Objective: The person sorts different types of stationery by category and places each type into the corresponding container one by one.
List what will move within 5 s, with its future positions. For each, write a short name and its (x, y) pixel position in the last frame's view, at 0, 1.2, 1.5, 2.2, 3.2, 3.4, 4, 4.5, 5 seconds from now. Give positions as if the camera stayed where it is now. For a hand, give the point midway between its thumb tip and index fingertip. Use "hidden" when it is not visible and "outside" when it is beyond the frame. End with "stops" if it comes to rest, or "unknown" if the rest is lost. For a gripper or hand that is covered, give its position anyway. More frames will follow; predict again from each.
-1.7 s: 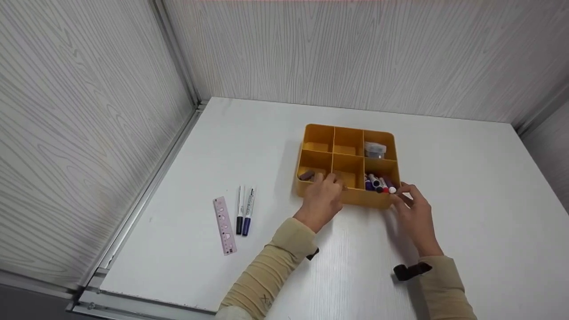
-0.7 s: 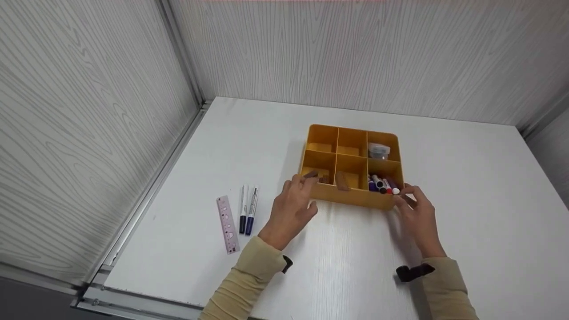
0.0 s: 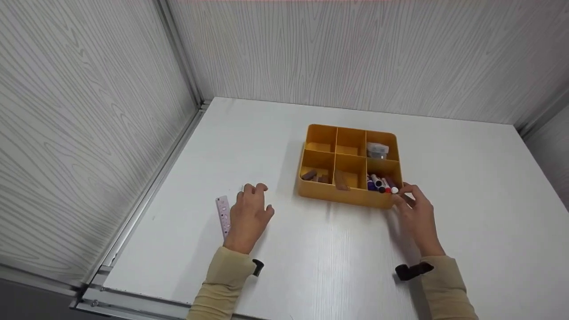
white marker with blue cap: hidden (255, 199) (261, 200) (270, 191) (304, 171) (317, 167) (367, 168) (382, 172) hidden
left hand: (265, 193) (251, 211) (253, 212) (259, 201) (290, 181) (302, 177) (345, 174) (361, 176) (378, 179)

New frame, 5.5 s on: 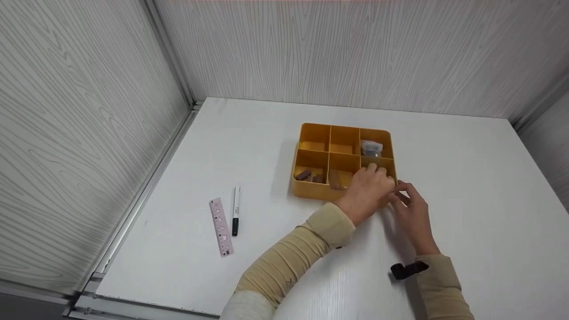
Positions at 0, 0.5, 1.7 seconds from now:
left hand: (381, 184) (377, 183) (369, 176)

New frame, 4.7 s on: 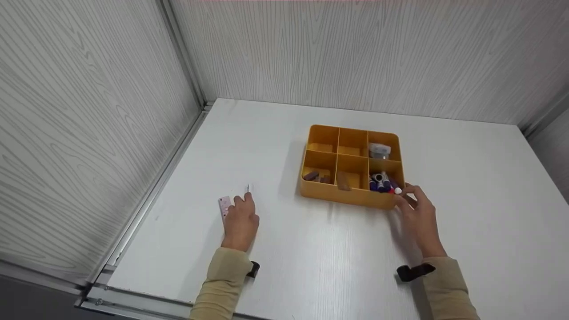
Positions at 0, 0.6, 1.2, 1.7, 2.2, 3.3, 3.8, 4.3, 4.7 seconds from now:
white marker with black cap: (249, 189) (266, 185) (302, 170) (349, 163) (377, 166) hidden hidden hidden hidden
left hand: (248, 199) (258, 189) (291, 175) (333, 169) (360, 172) (384, 183) (382, 181) (376, 179) (371, 176)

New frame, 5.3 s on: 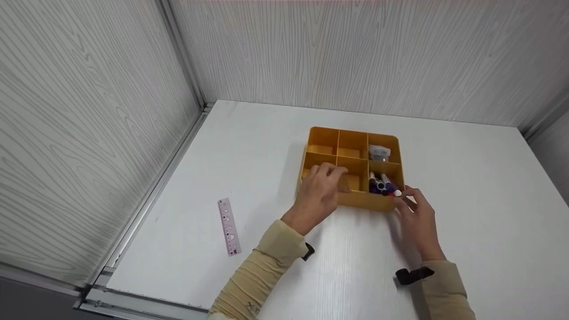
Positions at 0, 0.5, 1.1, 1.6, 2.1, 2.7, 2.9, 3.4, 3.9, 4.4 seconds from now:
pink patterned ruler: (229, 227) (229, 227) (229, 227) (222, 207) (234, 215) (241, 215) (245, 212) (263, 204) (282, 192) (306, 183)
left hand: (335, 174) (296, 180) (258, 196) (229, 216) (225, 224) (232, 223) (236, 223) (254, 214) (273, 201) (298, 191)

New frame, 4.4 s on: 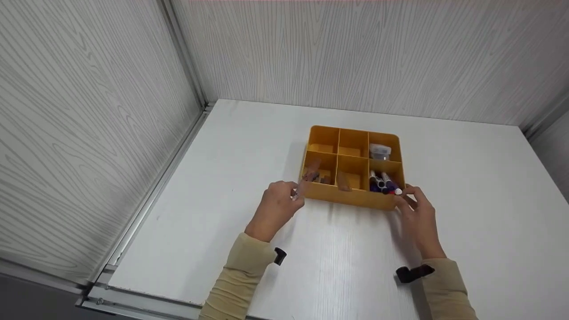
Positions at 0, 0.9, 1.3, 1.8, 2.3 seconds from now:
pink patterned ruler: (306, 180) (342, 171) (351, 169) hidden hidden
left hand: (299, 189) (334, 181) (341, 179) (344, 178) (349, 182)

